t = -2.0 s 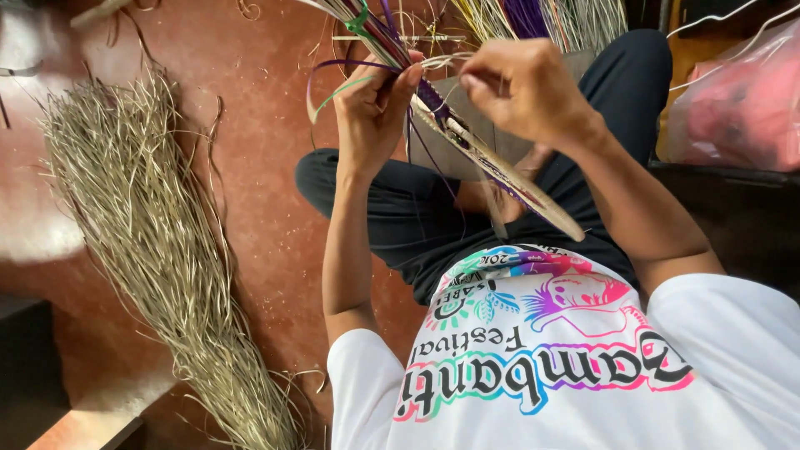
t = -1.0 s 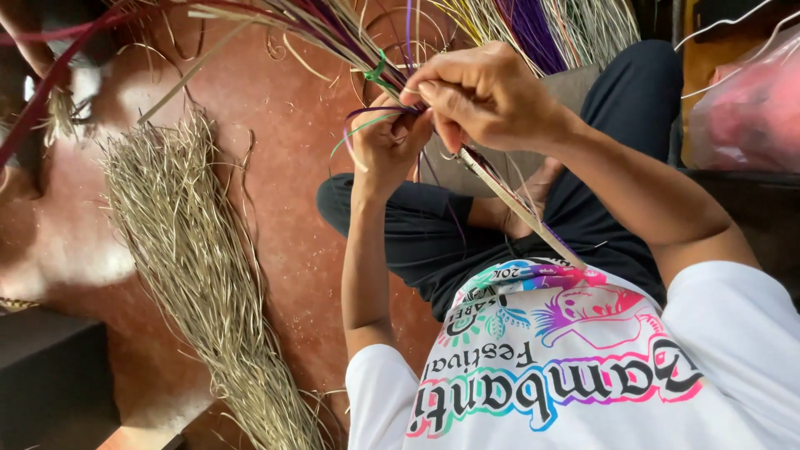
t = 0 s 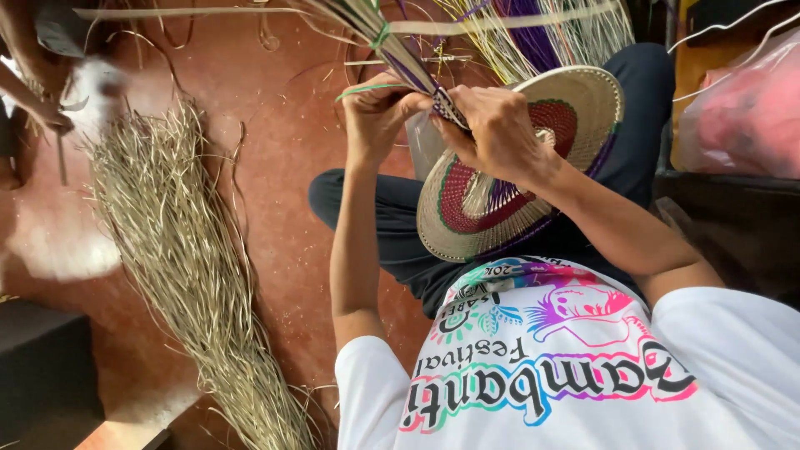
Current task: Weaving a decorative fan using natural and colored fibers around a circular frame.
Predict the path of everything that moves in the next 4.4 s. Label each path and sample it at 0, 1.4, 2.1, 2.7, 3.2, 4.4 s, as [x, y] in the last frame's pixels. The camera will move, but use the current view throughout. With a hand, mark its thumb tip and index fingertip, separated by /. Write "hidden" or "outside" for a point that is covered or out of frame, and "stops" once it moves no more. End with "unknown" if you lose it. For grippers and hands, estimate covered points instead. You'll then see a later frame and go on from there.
round woven fan with fiber handle: [506, 169] [497, 166] [499, 171] [493, 165] [490, 167] [483, 173]
left hand: [431, 103]/[424, 86] [443, 92]/[440, 66] [435, 82]/[428, 96] [439, 88]/[426, 104] [430, 89]/[425, 94] [440, 95]/[427, 104]
right hand: [435, 114]/[447, 112] [435, 48]/[405, 28] [439, 158]/[444, 143] [462, 55]/[457, 70] [444, 148]/[448, 131] [463, 113]/[466, 110]

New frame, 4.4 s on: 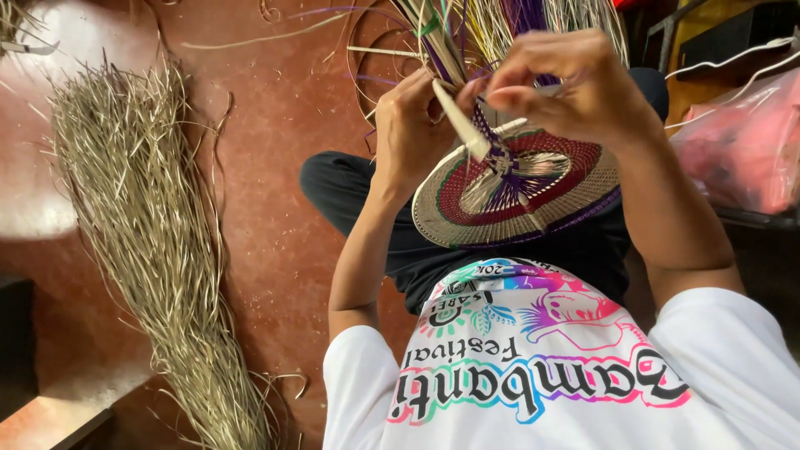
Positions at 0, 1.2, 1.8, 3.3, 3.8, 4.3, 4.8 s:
round woven fan with fiber handle: [509, 172] [521, 171] [497, 167] [492, 174] [486, 158] [505, 177] [523, 177]
left hand: [477, 89]/[460, 96] [453, 104]/[454, 111] [429, 85]/[419, 104] [428, 97]/[421, 104] [411, 82]/[421, 76] [451, 92]/[449, 85] [489, 96]/[486, 98]
right hand: [498, 109]/[499, 107] [446, 65]/[442, 39] [443, 125]/[447, 119] [443, 99]/[446, 103] [444, 69]/[439, 56] [463, 133]/[489, 132] [508, 30]/[509, 42]

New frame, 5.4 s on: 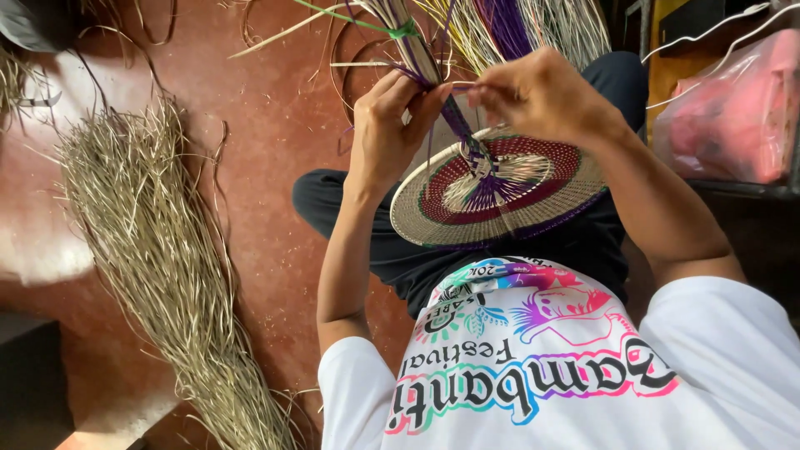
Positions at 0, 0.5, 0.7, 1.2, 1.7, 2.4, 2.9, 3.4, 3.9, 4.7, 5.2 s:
round woven fan with fiber handle: [488, 175] [489, 175] [485, 173] [492, 176] [493, 165] [479, 163] [477, 151] [487, 168] [488, 166] [490, 150] [492, 156]
left hand: [449, 90]/[439, 90] [440, 90]/[436, 93] [430, 79]/[427, 93] [460, 91]/[435, 101] [449, 87]/[454, 83] [402, 73]/[399, 57] [431, 39]/[438, 26] [470, 93]/[457, 86] [473, 76]/[467, 77] [461, 69]/[456, 77] [457, 73]/[448, 86]
right hand: [472, 105]/[481, 113] [442, 71]/[440, 50] [461, 95]/[460, 100] [456, 85]/[471, 88] [580, 23]/[515, 27] [401, 80]/[412, 70] [426, 52]/[444, 54] [457, 96]/[477, 104] [462, 82]/[463, 76] [473, 10]/[482, 19] [454, 55]/[460, 60]

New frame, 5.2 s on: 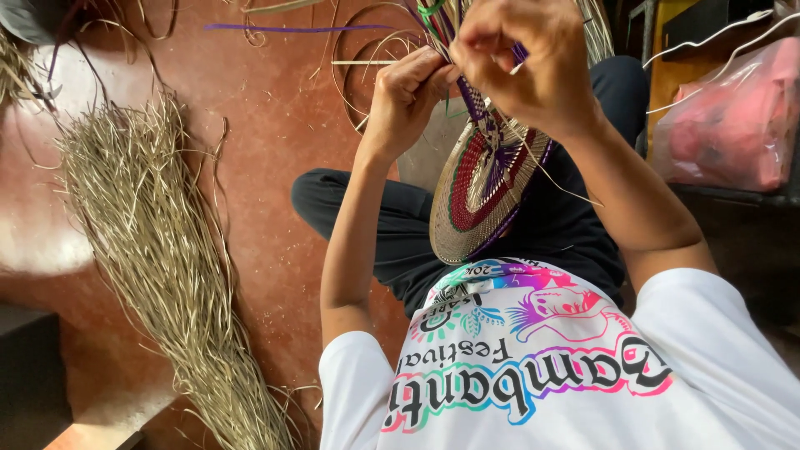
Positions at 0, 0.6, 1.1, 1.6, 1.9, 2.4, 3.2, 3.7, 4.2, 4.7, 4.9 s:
round woven fan with fiber handle: [490, 156] [481, 150] [479, 149] [484, 153] [467, 137] [431, 145] [429, 153] [421, 165] [421, 162] [408, 169] [408, 174]
left hand: [456, 73]/[447, 85] [450, 83]/[441, 72] [429, 68]/[427, 84] [449, 79]/[425, 81] [426, 60]/[425, 63] [393, 72]/[398, 75] [394, 100]/[387, 106] [371, 109]/[370, 113] [380, 112]/[367, 107] [352, 108]/[356, 114] [359, 123]/[359, 114]
right hand: [453, 54]/[459, 59] [469, 93]/[472, 96] [474, 66]/[475, 84] [456, 73]/[459, 77] [469, 29]/[455, 13] [402, 133]/[412, 132] [383, 92]/[394, 68] [399, 154]/[433, 143] [397, 110]/[403, 105] [467, 57]/[422, 75] [380, 148]/[363, 116]

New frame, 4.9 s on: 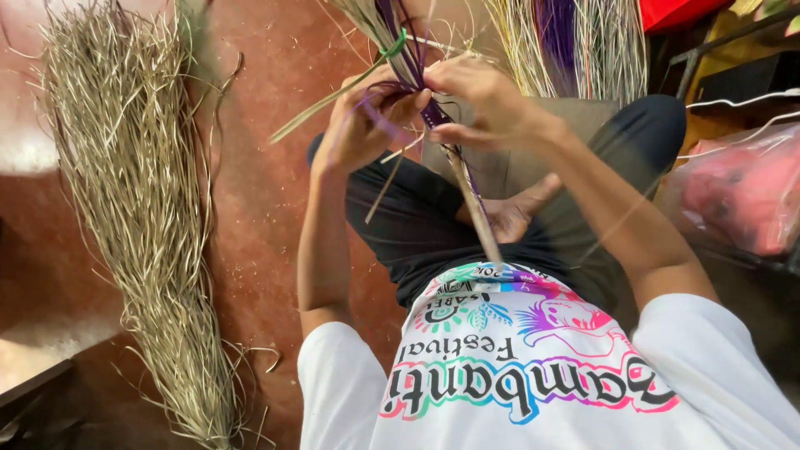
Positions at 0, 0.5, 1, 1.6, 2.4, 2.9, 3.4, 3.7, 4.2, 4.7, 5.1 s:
round woven fan with fiber handle: [456, 162] [514, 174] [521, 169] [521, 176] [521, 175] [509, 174] [507, 176] [503, 171] [512, 169] [481, 125] [476, 148]
left hand: [424, 98]/[426, 89] [472, 93]/[476, 64] [488, 76]/[496, 58] [495, 75]/[488, 89] [494, 76]/[487, 81] [480, 79]/[479, 73] [485, 79]/[473, 93] [477, 62]/[457, 84] [502, 83]/[489, 77] [461, 59]/[467, 54] [452, 63]/[458, 55]
right hand: [433, 130]/[421, 94] [468, 115]/[496, 129] [475, 108]/[506, 119] [502, 39]/[509, 17] [494, 37]/[503, 36] [492, 105]/[505, 102] [491, 52]/[502, 19] [483, 155]/[477, 129] [511, 55]/[524, 73] [488, 42]/[488, 8] [455, 94]/[453, 98]

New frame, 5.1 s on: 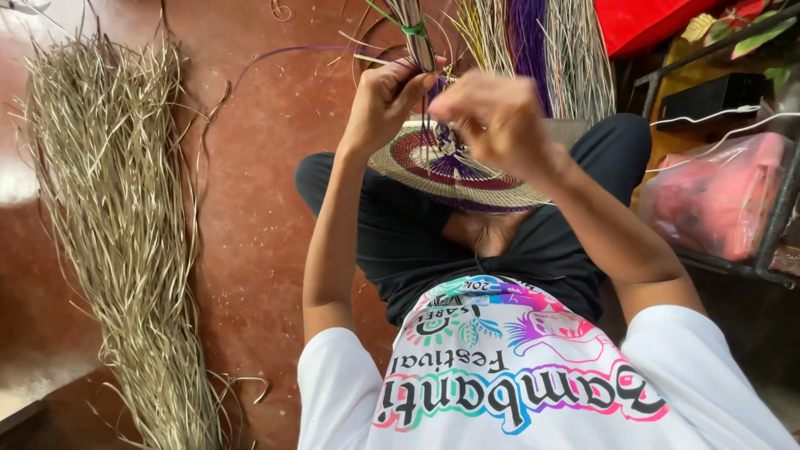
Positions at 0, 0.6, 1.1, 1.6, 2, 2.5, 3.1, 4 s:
round woven fan with fiber handle: [460, 160] [456, 162] [456, 169] [457, 172] [447, 168] [442, 174] [448, 174] [497, 181]
left hand: [435, 80]/[441, 73] [435, 98]/[427, 90] [430, 94]/[424, 97] [430, 104]/[428, 99] [404, 94]/[403, 103] [402, 107]/[402, 110] [403, 115]/[412, 104] [456, 99]/[453, 93]
right hand: [440, 109]/[437, 112] [446, 98]/[442, 104] [485, 103]/[449, 68] [425, 81]/[429, 52] [429, 127]/[434, 131] [425, 127]/[413, 116] [443, 131]/[423, 110] [460, 132]/[473, 101]

